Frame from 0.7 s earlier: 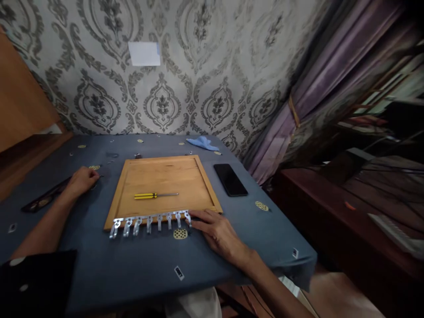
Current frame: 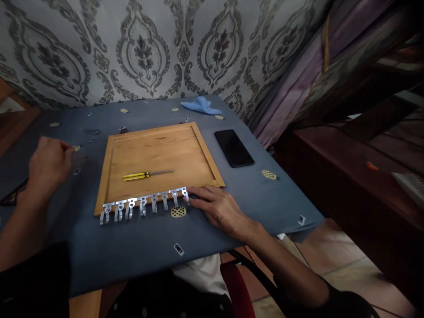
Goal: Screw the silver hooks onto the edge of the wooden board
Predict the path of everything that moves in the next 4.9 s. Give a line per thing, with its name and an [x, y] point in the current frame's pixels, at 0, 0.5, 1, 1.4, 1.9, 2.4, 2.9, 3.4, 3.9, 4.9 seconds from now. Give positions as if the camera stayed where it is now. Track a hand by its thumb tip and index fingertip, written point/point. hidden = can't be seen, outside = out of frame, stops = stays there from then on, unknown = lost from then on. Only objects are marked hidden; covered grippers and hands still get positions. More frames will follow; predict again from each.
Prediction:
left hand: [74, 149]/[76, 151] [181, 184]/[176, 189] [183, 186]/[176, 189] [187, 184]/[178, 189] [186, 185]/[177, 189] [189, 184]/[179, 187] [186, 201]/[185, 182] [184, 202]/[186, 178] [187, 203]/[186, 188] [188, 203]/[187, 191]

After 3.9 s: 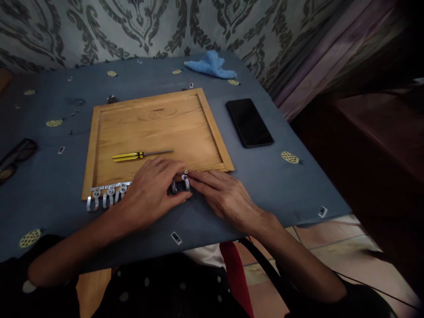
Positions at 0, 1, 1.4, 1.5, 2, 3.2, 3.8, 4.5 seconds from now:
yellow-handled screwdriver: [140, 155] [140, 155] [140, 155] [140, 155] [140, 155] [140, 155] [138, 155] [164, 151]
left hand: [186, 189]/[186, 172] [187, 190]/[187, 175] [186, 190]/[185, 177] [186, 190]/[185, 176] [186, 190]/[187, 174] [166, 160]/[163, 152] [133, 156]/[126, 156] [161, 121]/[156, 123]

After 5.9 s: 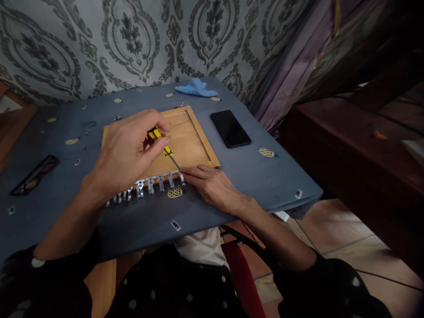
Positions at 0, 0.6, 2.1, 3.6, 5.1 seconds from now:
yellow-handled screwdriver: [166, 148] [175, 147] stops
left hand: [166, 136]/[167, 135] [176, 140]/[187, 124] [178, 149]/[186, 129] [173, 147]/[186, 127] [177, 148]/[185, 127]
right hand: [194, 181]/[177, 176] [195, 181]/[177, 176] [194, 180]/[177, 177] [198, 183]/[180, 185] [195, 183]/[181, 186]

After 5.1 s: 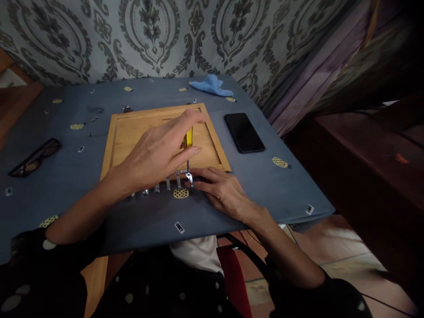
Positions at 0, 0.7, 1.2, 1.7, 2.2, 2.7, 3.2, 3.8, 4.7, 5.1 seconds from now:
yellow-handled screwdriver: [189, 146] [190, 145] [192, 142] [195, 141] [192, 142] [190, 143] [190, 145] [186, 148] [186, 148] [170, 136]
left hand: [192, 148]/[205, 125] [192, 144]/[202, 123] [192, 143]/[200, 122] [192, 143]/[202, 123] [192, 144]/[200, 123] [192, 145]/[202, 126] [193, 148]/[205, 129] [189, 147]/[209, 128] [185, 149]/[207, 123] [172, 135]/[167, 125]

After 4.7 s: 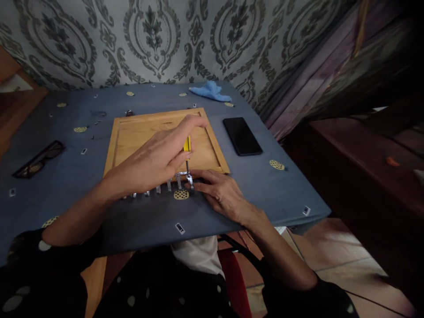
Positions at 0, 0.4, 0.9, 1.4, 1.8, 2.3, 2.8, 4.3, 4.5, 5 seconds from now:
yellow-handled screwdriver: [187, 149] [172, 138] [167, 156] [160, 158] [160, 158] [160, 158] [160, 158] [160, 158] [166, 160] [163, 160]
left hand: [186, 151]/[207, 127] [173, 138]/[168, 128] [165, 156]/[161, 155] [185, 191]/[180, 176] [182, 190]/[183, 176] [185, 191]/[184, 174] [188, 186]/[185, 178] [185, 176]/[178, 172] [164, 161]/[165, 159] [159, 161]/[157, 160]
right hand: [202, 187]/[186, 188] [202, 187]/[187, 188] [203, 187]/[186, 188] [202, 187]/[186, 189] [202, 187]/[186, 188] [201, 187]/[186, 189] [202, 187]/[189, 190] [202, 185]/[182, 177] stops

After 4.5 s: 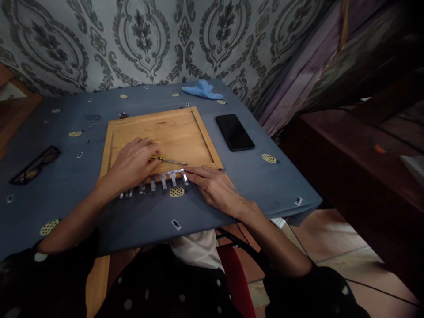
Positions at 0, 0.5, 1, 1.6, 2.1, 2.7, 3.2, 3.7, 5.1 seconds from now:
yellow-handled screwdriver: [159, 158] [156, 159] [154, 150] [164, 152] [167, 152] [180, 150] [185, 144] [180, 142] [186, 144]
left hand: [159, 160]/[159, 158] [154, 161]/[152, 160] [156, 146]/[147, 132] [160, 147]/[164, 134] [162, 150]/[166, 136] [173, 153]/[193, 136] [190, 146]/[189, 133] [183, 144]/[196, 124] [189, 148]/[204, 126]

